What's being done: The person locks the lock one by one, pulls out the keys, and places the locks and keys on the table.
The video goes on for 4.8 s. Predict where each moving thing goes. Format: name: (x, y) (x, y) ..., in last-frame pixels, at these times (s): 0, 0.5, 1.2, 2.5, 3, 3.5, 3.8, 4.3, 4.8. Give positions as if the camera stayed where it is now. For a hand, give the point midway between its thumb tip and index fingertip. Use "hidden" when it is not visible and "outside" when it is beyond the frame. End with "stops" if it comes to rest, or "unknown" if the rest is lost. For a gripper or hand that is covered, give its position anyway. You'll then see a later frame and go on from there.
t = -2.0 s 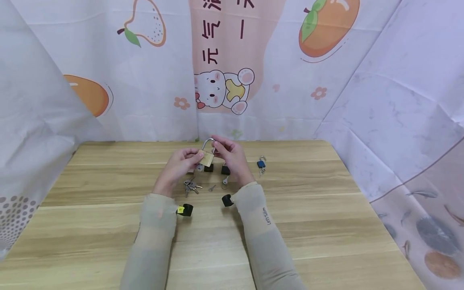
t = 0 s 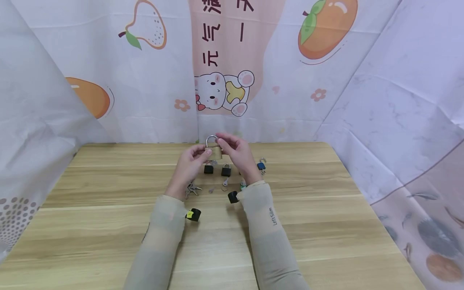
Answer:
large brass padlock: (214, 151) (205, 146) (208, 148) (209, 142) (208, 143) (209, 144) (208, 143) (218, 137) (214, 141)
silver key of the brass padlock: (215, 163) (206, 158) (208, 160) (207, 155) (206, 156) (207, 156) (206, 156) (203, 155) (201, 160)
left hand: (214, 149) (205, 143) (205, 144) (211, 153) (210, 154) (211, 154) (211, 155) (208, 158) (204, 163)
right hand: (220, 137) (213, 145) (211, 148) (214, 142) (214, 142) (215, 142) (215, 142) (223, 137) (221, 140)

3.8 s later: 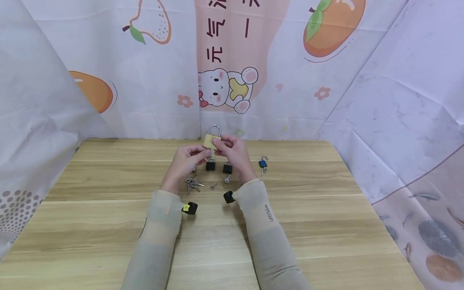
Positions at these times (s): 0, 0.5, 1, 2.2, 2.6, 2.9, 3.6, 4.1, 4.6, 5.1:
large brass padlock: (211, 140) (220, 135) (217, 138) (215, 143) (210, 145) (201, 143) (196, 149) stops
silver key of the brass padlock: (209, 153) (206, 153) (203, 157) (201, 161) stops
left hand: (213, 152) (210, 155) (207, 160) (204, 160) (203, 148) (197, 147) (195, 152) (194, 151) (198, 150) (233, 151)
right hand: (218, 139) (226, 134) (224, 137) (220, 142) (217, 142) (207, 141) (202, 149) (203, 148) (215, 144) (269, 144)

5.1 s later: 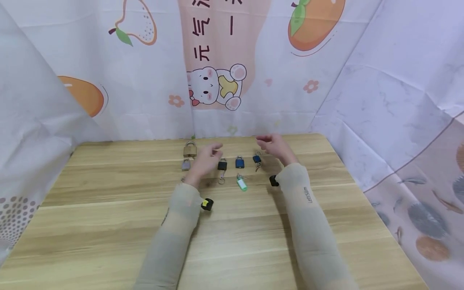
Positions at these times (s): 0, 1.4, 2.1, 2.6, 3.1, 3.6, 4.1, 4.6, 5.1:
small blue padlock: (257, 159) (249, 157) (239, 152) (239, 152) (242, 153) (242, 151) stops
left hand: (226, 148) (251, 160) (243, 155) (242, 155) (247, 155) (246, 153) stops
right hand: (261, 140) (251, 155) (246, 149) (248, 143) stops

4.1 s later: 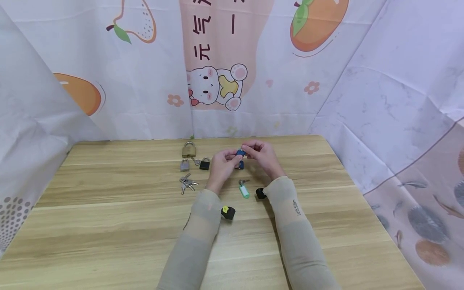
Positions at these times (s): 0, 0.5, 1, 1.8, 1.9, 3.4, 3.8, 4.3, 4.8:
small blue padlock: (241, 152) (239, 152) (240, 151) (240, 148) (239, 147) (246, 144) (245, 144) (243, 145) (242, 148)
right hand: (246, 146) (244, 147) (244, 144) (246, 140) (245, 140) (250, 136) (249, 137) (247, 139) (246, 140)

